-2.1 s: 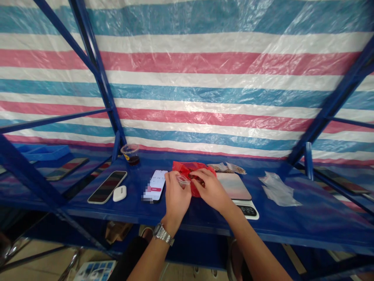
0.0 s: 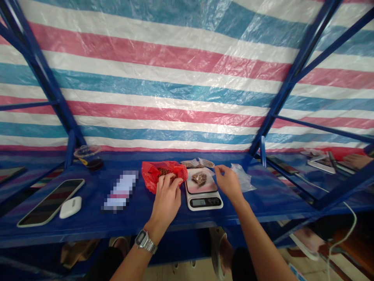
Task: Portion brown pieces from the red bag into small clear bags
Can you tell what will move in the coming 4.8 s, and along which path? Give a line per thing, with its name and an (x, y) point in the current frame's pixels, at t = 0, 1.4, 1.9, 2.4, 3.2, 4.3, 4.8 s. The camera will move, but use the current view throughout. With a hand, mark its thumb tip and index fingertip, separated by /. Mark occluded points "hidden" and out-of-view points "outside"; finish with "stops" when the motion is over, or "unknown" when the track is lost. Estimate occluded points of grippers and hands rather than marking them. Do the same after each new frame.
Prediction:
small clear zip bag: (200, 179) (171, 175) (167, 174) (169, 176) (189, 171) (200, 184) (200, 184)
left hand: (176, 186)/(185, 181) (177, 177)/(178, 176) (173, 178)/(175, 173) (170, 174)/(179, 174) (172, 180)/(167, 162) (182, 197)/(192, 192) (179, 197)/(189, 192)
right hand: (216, 168)/(213, 169) (175, 166)/(174, 166) (171, 168)/(168, 167) (171, 170)/(167, 169) (195, 162)/(196, 161) (212, 169)/(209, 170) (213, 168)/(210, 170)

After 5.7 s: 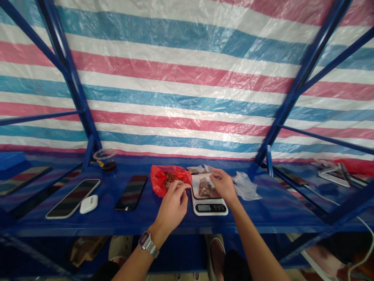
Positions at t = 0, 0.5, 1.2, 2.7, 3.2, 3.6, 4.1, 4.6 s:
small clear zip bag: (205, 188) (182, 184) (179, 186) (207, 169) stops
small clear zip bag: hidden hidden hidden hidden (240, 183) (201, 187) (178, 198) (155, 192)
left hand: (185, 191)/(193, 188) (184, 179)/(187, 177) (179, 178)/(180, 179) (175, 181)/(181, 179) (178, 183)/(185, 184) (201, 196)/(193, 176) (190, 197)/(187, 185) (161, 186)/(162, 187)
right hand: (211, 175)/(211, 171) (185, 177)/(188, 168) (182, 178)/(185, 170) (215, 167)/(212, 166) (243, 183)/(238, 179) (211, 181)/(208, 182) (187, 192)/(185, 197) (175, 182)/(171, 182)

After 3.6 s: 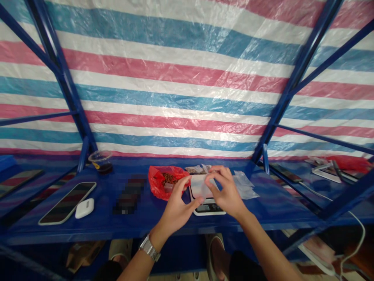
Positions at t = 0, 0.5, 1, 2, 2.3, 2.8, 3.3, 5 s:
small clear zip bag: (200, 187) (177, 200) (153, 194) (160, 196) (156, 191) (154, 185) (159, 184) (162, 189)
small clear scoop cup: (168, 187) (168, 187) (168, 187) (174, 186) (176, 188) (178, 182) (173, 179) (170, 179)
left hand: (200, 197)/(192, 177) (189, 198)/(185, 186) (160, 188)/(160, 188) (166, 182)/(169, 189) (159, 178)/(164, 184) (160, 182)/(158, 179) (164, 185)/(163, 182) (168, 186)/(167, 186)
right hand: (209, 181)/(207, 183) (186, 193)/(184, 198) (173, 183)/(170, 184) (179, 187)/(171, 181) (178, 188)/(174, 186) (179, 184)/(173, 180) (176, 183)/(170, 176) (178, 182)/(165, 176)

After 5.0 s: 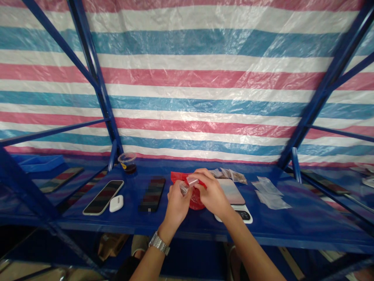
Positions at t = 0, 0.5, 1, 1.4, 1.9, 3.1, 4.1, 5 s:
small clear zip bag: (184, 190) (174, 188) (173, 189) (171, 186) (174, 189) (185, 191) (186, 188) (175, 189)
small clear scoop cup: (192, 180) (190, 197) (195, 189) (191, 186) (192, 189) (195, 182) (191, 184) (190, 190)
left hand: (190, 188)/(188, 187) (183, 187)/(177, 187) (175, 194)/(175, 188) (177, 188)/(176, 184) (181, 188)/(177, 187) (190, 190)/(187, 191) (189, 191)/(188, 182) (180, 189)/(173, 186)
right hand: (200, 184)/(188, 178) (195, 203)/(181, 201) (201, 193)/(193, 186) (197, 189)/(188, 182) (198, 194)/(188, 188) (201, 187)/(194, 181) (193, 187)/(187, 182) (195, 191)/(187, 185)

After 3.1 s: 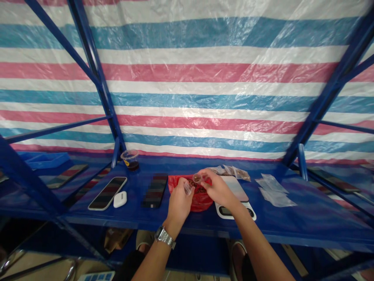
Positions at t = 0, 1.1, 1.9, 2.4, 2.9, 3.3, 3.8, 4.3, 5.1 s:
small clear zip bag: (187, 188) (188, 185) (177, 186) (177, 182) (176, 182) (178, 180) (187, 184) (188, 184) (182, 181)
small clear scoop cup: (197, 179) (193, 181) (192, 187) (194, 184) (194, 187) (197, 183) (196, 180) (194, 180) (197, 183)
left hand: (192, 187)/(190, 188) (191, 188)/(190, 179) (182, 186)/(176, 183) (183, 187)/(183, 179) (185, 186)/(187, 180) (184, 182)/(180, 179) (187, 185)/(189, 186) (191, 185)/(191, 182) (187, 185)/(184, 179)
right hand: (203, 184)/(196, 178) (195, 184)/(189, 179) (198, 188)/(189, 182) (200, 188)/(193, 181) (201, 192)/(192, 187) (201, 187)/(195, 182) (198, 185)/(192, 178) (199, 183)/(188, 179) (202, 187)/(197, 181)

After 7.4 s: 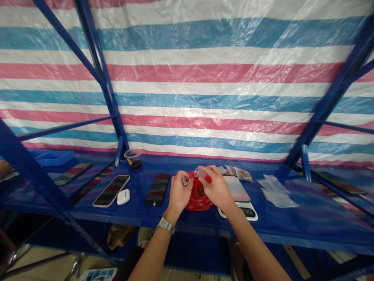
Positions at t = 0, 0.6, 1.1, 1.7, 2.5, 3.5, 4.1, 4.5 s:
small clear zip bag: (185, 180) (188, 179) (194, 177) (181, 179) (179, 182) (182, 181) (187, 184) (187, 183)
small clear scoop cup: (200, 173) (199, 188) (199, 188) (199, 188) (197, 188) (203, 174) (191, 181) (196, 172)
left hand: (190, 179)/(189, 179) (189, 184)/(188, 172) (198, 183)/(191, 169) (187, 183)/(184, 174) (187, 187)/(186, 180) (186, 184)/(183, 179) (188, 186)/(190, 179) (188, 184)/(187, 178)
right hand: (202, 178)/(197, 169) (197, 179)/(193, 181) (205, 174)/(200, 176) (202, 174)/(198, 171) (203, 190)/(195, 186) (205, 177)/(200, 171) (200, 182)/(186, 177) (199, 176)/(193, 168)

